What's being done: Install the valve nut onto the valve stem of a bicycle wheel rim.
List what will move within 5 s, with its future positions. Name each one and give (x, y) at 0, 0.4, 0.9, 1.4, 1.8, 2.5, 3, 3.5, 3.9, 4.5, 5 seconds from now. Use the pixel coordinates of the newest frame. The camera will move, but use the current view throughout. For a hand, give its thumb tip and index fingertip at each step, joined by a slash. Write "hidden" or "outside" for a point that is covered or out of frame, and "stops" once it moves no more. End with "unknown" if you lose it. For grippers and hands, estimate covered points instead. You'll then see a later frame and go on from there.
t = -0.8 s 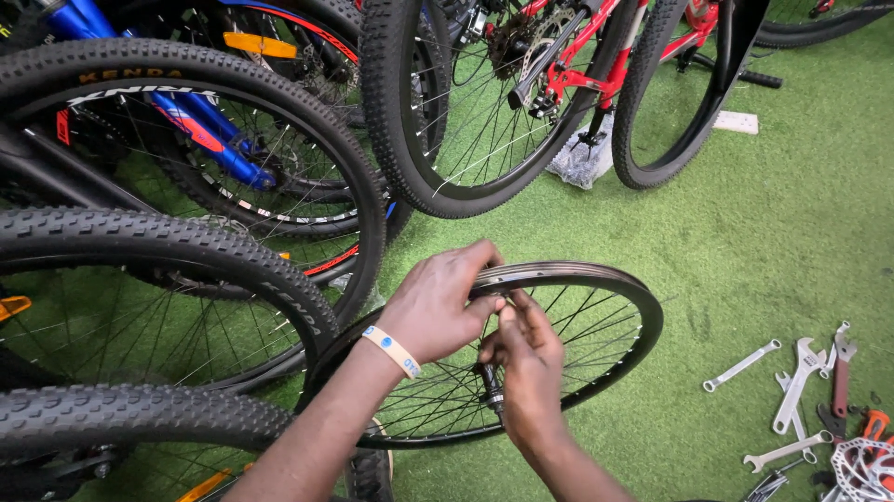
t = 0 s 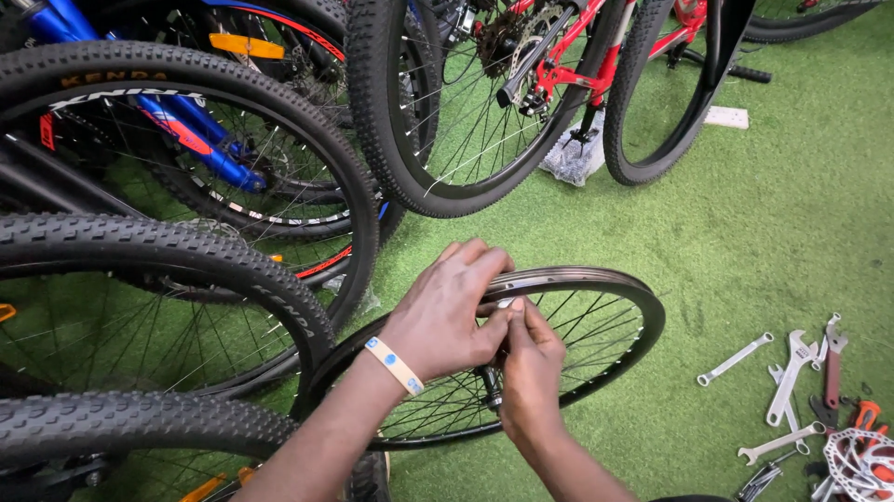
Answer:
left hand: (509, 310)/(506, 278) (500, 292)/(487, 269) (481, 302)/(490, 271) (484, 310)/(506, 274) (501, 309)/(498, 274) (509, 302)/(500, 279) (517, 302)/(507, 280) (496, 321)/(528, 275) (517, 305)/(494, 270) (514, 315)/(515, 280) (523, 308)/(493, 280)
right hand: (509, 308)/(491, 310) (508, 301)/(478, 298) (498, 309)/(474, 298) (517, 300)/(488, 314) (485, 322)/(480, 298) (520, 311)/(495, 320) (501, 317)/(486, 305) (517, 309)/(499, 326) (485, 323)/(482, 316) (522, 314)/(502, 306) (518, 313)/(498, 323)

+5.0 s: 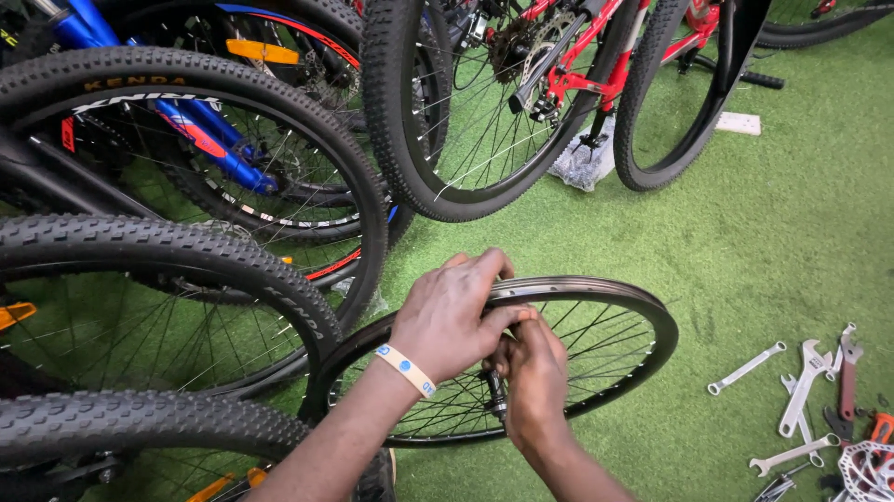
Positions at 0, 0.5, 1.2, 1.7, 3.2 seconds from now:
left hand: (530, 310)/(500, 282) (520, 300)/(507, 266) (513, 313)/(505, 272) (501, 318)/(527, 283) (493, 318)/(533, 277)
right hand: (524, 316)/(504, 325) (521, 311)/(495, 331) (492, 328)/(486, 311) (524, 314)/(503, 319) (524, 318)/(505, 325)

